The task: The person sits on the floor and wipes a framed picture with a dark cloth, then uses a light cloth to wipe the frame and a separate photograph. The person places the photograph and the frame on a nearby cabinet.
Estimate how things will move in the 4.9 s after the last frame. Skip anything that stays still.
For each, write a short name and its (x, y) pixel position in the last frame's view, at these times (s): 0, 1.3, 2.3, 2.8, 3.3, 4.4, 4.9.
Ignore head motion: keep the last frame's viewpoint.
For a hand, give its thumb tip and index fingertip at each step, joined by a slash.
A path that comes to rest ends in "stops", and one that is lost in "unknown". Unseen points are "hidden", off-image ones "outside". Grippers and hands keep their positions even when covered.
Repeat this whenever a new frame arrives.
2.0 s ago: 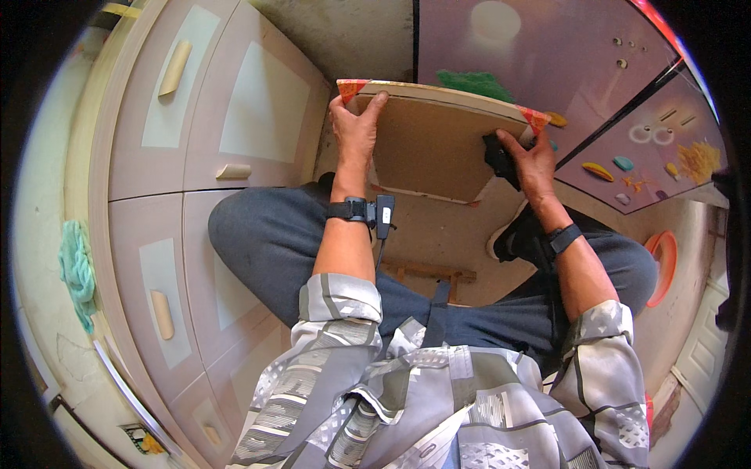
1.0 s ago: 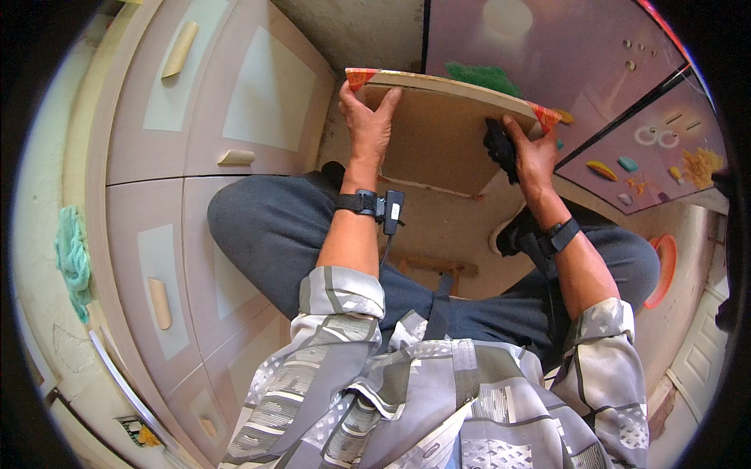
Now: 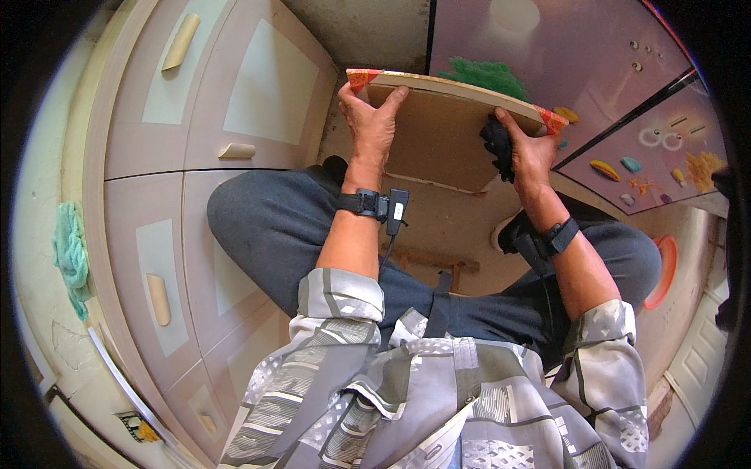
framed picture with red corners: (441, 137) (469, 140) (472, 138) (470, 142) (466, 144) stops
black cloth: (496, 145) (560, 202) (527, 166) (520, 172) (518, 175) (492, 150) (487, 154)
left hand: (407, 91)/(355, 79) (449, 86)/(406, 56) (471, 99)/(420, 69) (457, 91)/(417, 73) (451, 90)/(426, 79) (457, 93)/(421, 79) (456, 94)/(417, 79)
right hand: (500, 112)/(534, 118) (555, 165)/(560, 161) (512, 130)/(530, 127) (510, 136)/(529, 134) (508, 137)/(528, 136) (474, 106)/(502, 113) (471, 103)/(501, 112)

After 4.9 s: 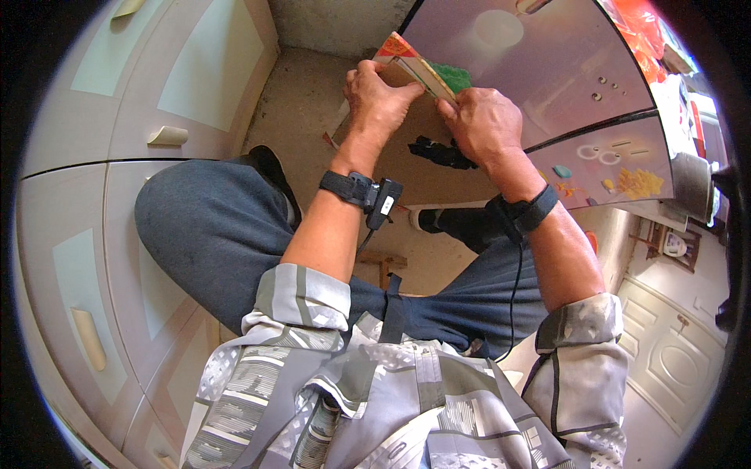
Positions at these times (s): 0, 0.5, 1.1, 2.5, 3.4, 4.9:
black cloth: (444, 152) (451, 161) (474, 161) (465, 161) (455, 159) (458, 156)
left hand: (420, 88)/(378, 66) (429, 99)/(394, 65) (443, 115)/(401, 96) (439, 113)/(416, 107) (427, 100)/(401, 98) (386, 134)/(375, 137)
right hand: (438, 101)/(463, 113) (446, 111)/(465, 124) (455, 122)/(463, 136) (453, 124)/(459, 123) (451, 119)/(465, 123) (455, 120)/(463, 110)

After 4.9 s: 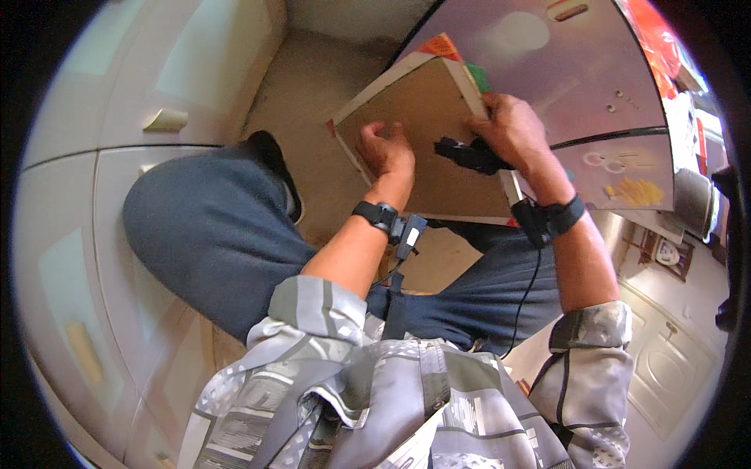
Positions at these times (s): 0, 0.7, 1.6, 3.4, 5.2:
framed picture with red corners: (428, 141) (422, 142) (439, 143) (428, 153) (430, 158)
black cloth: (472, 155) (496, 167) (478, 175) (448, 119) (416, 99)
left hand: (396, 124)/(384, 127) (408, 137)/(385, 132) (434, 77)/(420, 37) (438, 52)/(421, 44) (408, 11)/(429, 41)
right hand: (473, 118)/(480, 108) (495, 135)/(488, 103) (490, 143)/(486, 114) (471, 134)/(475, 109) (445, 104)/(433, 79)

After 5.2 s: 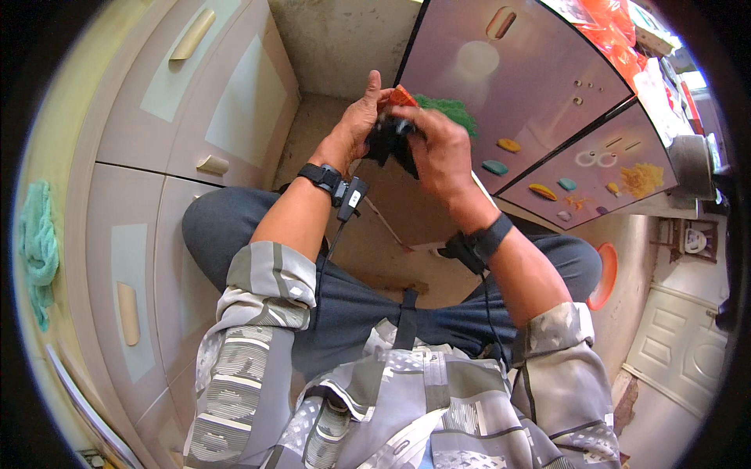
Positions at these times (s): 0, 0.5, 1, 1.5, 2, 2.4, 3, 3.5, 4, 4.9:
framed picture with red corners: (417, 188) (413, 189) (431, 180) (415, 173) (431, 173) (425, 164) (419, 165) (416, 160) (415, 166) (424, 169)
black cloth: (392, 141) (403, 134) (404, 131) (458, 159) (397, 120) (384, 124) (355, 143) (341, 172) (366, 161) (364, 171)
left hand: (375, 73)/(403, 93) (396, 100)/(398, 93) (382, 108)/(374, 108) (463, 167)/(439, 144) (406, 137)/(384, 121) (395, 136)/(379, 127) (355, 144)/(347, 141) (353, 176)/(345, 176) (384, 165)/(375, 170) (365, 181)/(358, 177)
right hand: (415, 140)/(401, 122) (409, 130)/(410, 100) (453, 186)/(467, 144) (465, 172)/(465, 144) (472, 170)/(464, 144) (469, 170)/(464, 143) (472, 176)/(463, 147) (474, 180)/(462, 150) (470, 181)/(463, 146) (472, 169)/(468, 145)

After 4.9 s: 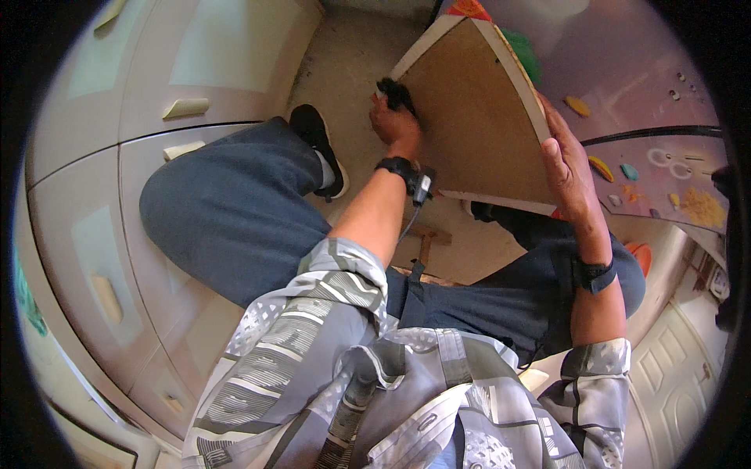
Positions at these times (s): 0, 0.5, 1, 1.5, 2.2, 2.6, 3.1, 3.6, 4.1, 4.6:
framed picture with red corners: (472, 117) (470, 113) (475, 120) (493, 123) (495, 118) (499, 143) (495, 155) (458, 152) (414, 166) (381, 134)
black cloth: (395, 96) (378, 111) (416, 173) (458, 171) (467, 137) (526, 94) (529, 125) (505, 156) (527, 131) (496, 136)
left hand: (395, 108)/(389, 102) (376, 118)/(376, 119) (424, 189)/(420, 189) (471, 175)/(478, 173) (472, 150)/(458, 137) (531, 129)/(517, 120) (494, 102)/(485, 96) (473, 72)/(486, 104) (402, 114)/(396, 106) (331, 113)/(334, 90)
right hand: (540, 138)/(536, 97) (536, 147)/(534, 101) (536, 134)/(535, 94) (546, 123)/(537, 90) (578, 104)/(534, 88) (588, 127)/(543, 81) (562, 118)/(528, 113) (539, 137)/(504, 141) (559, 121)/(526, 112) (511, 120)/(491, 126)

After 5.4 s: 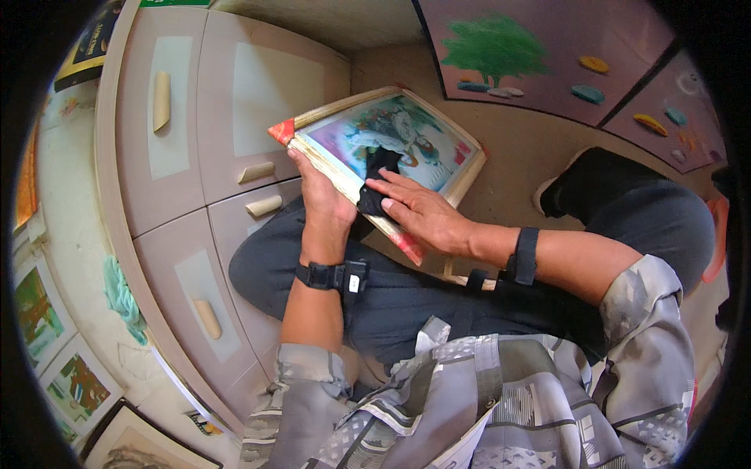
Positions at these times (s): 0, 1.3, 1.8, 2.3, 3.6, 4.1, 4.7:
framed picture with red corners: (385, 152) (363, 159) (369, 158) (365, 152) (365, 151) (364, 153) (372, 151)
black cloth: (378, 182) (325, 118) (309, 129) (362, 111) (370, 103) (387, 102) (372, 127)
left hand: (291, 149)/(323, 126) (288, 149)/(323, 134) stops
right hand: (386, 204)/(373, 183) (349, 132)/(327, 122) (341, 140)/(307, 127) (384, 123)/(361, 109) (389, 117)/(362, 107) (403, 115)/(380, 103) (394, 147)/(360, 127)

